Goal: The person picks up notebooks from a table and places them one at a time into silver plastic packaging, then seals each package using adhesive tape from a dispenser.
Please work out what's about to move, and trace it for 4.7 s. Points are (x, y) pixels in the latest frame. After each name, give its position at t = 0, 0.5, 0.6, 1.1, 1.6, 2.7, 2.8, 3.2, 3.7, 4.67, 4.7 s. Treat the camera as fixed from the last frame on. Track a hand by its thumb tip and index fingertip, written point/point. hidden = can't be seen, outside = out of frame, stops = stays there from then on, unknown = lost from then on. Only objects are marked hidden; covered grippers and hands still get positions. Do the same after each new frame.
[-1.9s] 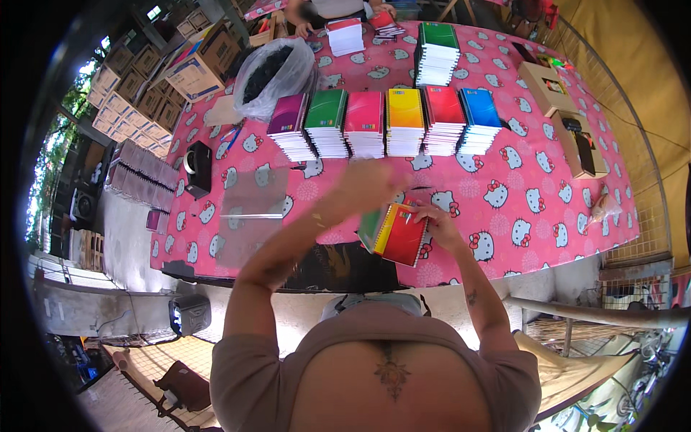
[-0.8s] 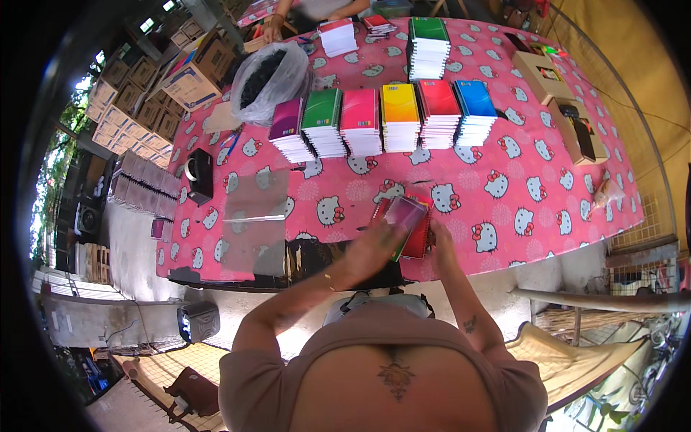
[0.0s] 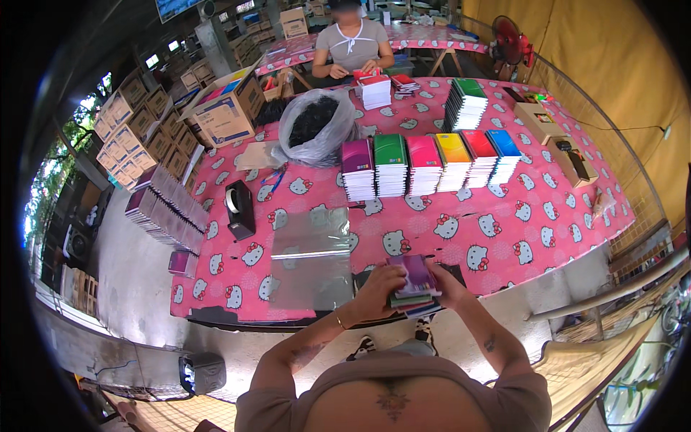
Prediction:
stack of colorful spiral notebooks: (413, 282) (404, 278) (405, 278) (407, 278) (408, 277) (312, 252) stops
left hand: (400, 300)/(405, 273) (406, 295)/(395, 262) (408, 296)/(395, 262) (398, 291)/(392, 249) (407, 289)/(398, 238) (302, 246)/(292, 257) (301, 243)/(291, 256) (289, 241)/(293, 255) (294, 298)/(292, 293) stops
right hand: (432, 263)/(420, 265) (395, 296)/(420, 256) (396, 296)/(418, 259) (398, 294)/(417, 266) (399, 291)/(412, 263) (325, 250)/(330, 258) (327, 249)/(336, 258) (339, 241)/(338, 252) (341, 295)/(339, 293) stops

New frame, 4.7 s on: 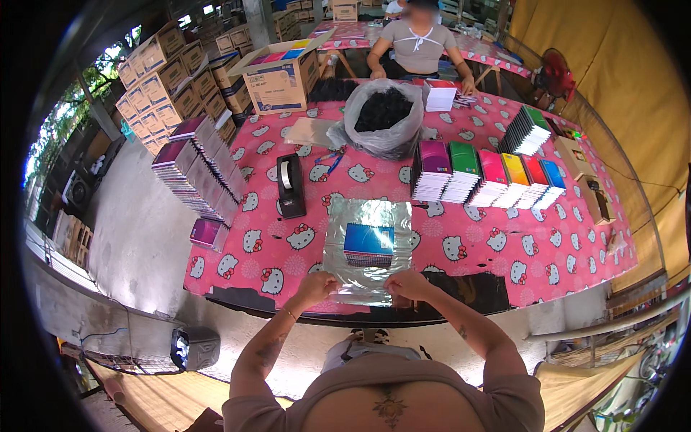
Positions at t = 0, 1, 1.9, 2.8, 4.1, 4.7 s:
clear plastic wrapping sheet: (368, 252) (367, 245) (371, 236) (371, 241) stops
left hand: (336, 287)/(336, 285) (331, 237)/(333, 234) (367, 210)/(366, 207) (366, 245)/(369, 238) (287, 212)/(289, 209) (365, 245)/(352, 252)
right hand: (387, 291)/(386, 287) (359, 273)/(362, 253) (360, 273)/(359, 252) (358, 272)/(359, 254) (381, 261)/(377, 248) (374, 263)/(374, 251)

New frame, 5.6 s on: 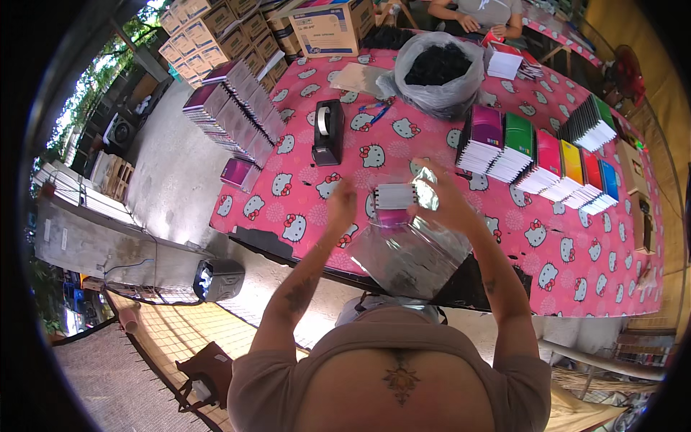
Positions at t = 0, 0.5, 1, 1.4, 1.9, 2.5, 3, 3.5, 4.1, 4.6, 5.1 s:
stack of colorful spiral notebooks: (394, 202) (387, 207) (389, 207) (398, 207) (395, 206) (392, 219) (394, 207) (400, 212) (396, 212) (400, 214) (403, 187)
clear plastic wrapping sheet: (397, 200) (386, 205) (387, 204) (397, 203) (397, 200) (393, 216) (396, 204) (402, 207) (398, 208) (402, 211) (403, 187)
left hand: (351, 185)/(349, 173) (322, 154)/(325, 155) (365, 194)/(374, 184) (386, 189)/(393, 185) (386, 187)/(390, 178) (386, 211)/(394, 198) (378, 169)/(366, 152) (319, 141)/(317, 142) (392, 184)/(387, 179) (403, 192)/(402, 179) (397, 203)/(385, 180)
right hand: (416, 201)/(413, 183) (381, 210)/(381, 191) (374, 211)/(377, 192) (413, 227)/(418, 197) (407, 190)/(408, 174) (405, 216)/(401, 204) (408, 199)/(419, 182) (404, 200)/(415, 183) (407, 200)/(419, 187) (412, 198)/(424, 185) (408, 234)/(410, 223)

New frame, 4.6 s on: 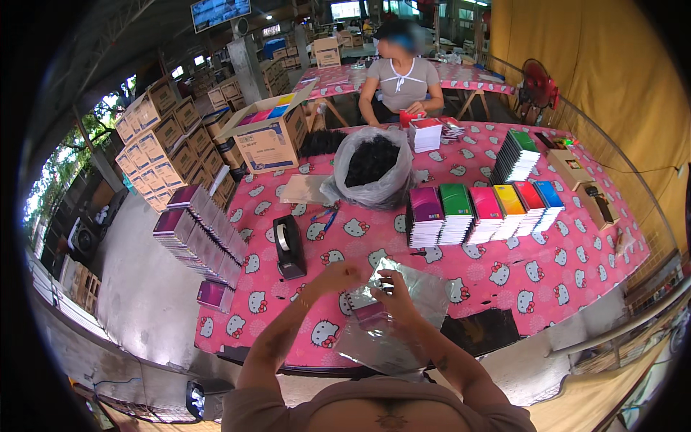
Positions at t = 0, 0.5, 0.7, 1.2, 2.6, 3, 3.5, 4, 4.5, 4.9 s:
stack of colorful spiral notebooks: (368, 306) (363, 283) (373, 298) (359, 318) (372, 318) (371, 316) (372, 318) (370, 317) (366, 317) (372, 314)
clear plastic wrapping sheet: (369, 302) (363, 283) (373, 298) (358, 315) (372, 315) (371, 311) (372, 315) (370, 312) (365, 313) (372, 310)
left hand: (365, 286)/(360, 275) (363, 298)/(346, 282) (347, 318)/(330, 295) (282, 264)/(278, 261) (371, 301)/(376, 294) (355, 295)/(352, 277) (362, 323)/(366, 305) (367, 300)/(360, 295) (289, 260)/(281, 258) (284, 272)/(285, 271)
right hand: (375, 289)/(381, 274) (381, 320)/(379, 310) (380, 309)/(382, 289) (370, 305)/(368, 291) (378, 334)/(370, 310) (376, 300)/(372, 286) (380, 322)/(373, 304) (375, 305)/(375, 286) stops

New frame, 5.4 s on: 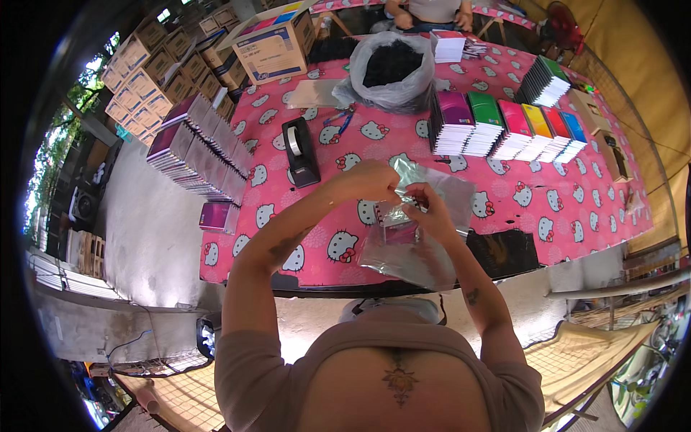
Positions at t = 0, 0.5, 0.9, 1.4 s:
stack of colorful spiral notebooks: (398, 222) (398, 211) (249, 222) (200, 216)
clear plastic wrapping sheet: (398, 218) (398, 211) (249, 222) (200, 216)
pile of silvery plastic sheets: (417, 224) (417, 224) (417, 224) (402, 223)
left hand: (398, 202)/(382, 191) (377, 213)/(375, 198) (246, 234)/(238, 230) (192, 217)/(203, 234)
right hand: (405, 208)/(408, 191) (407, 226)/(419, 189) (435, 216)/(452, 190) (434, 223)/(447, 202)

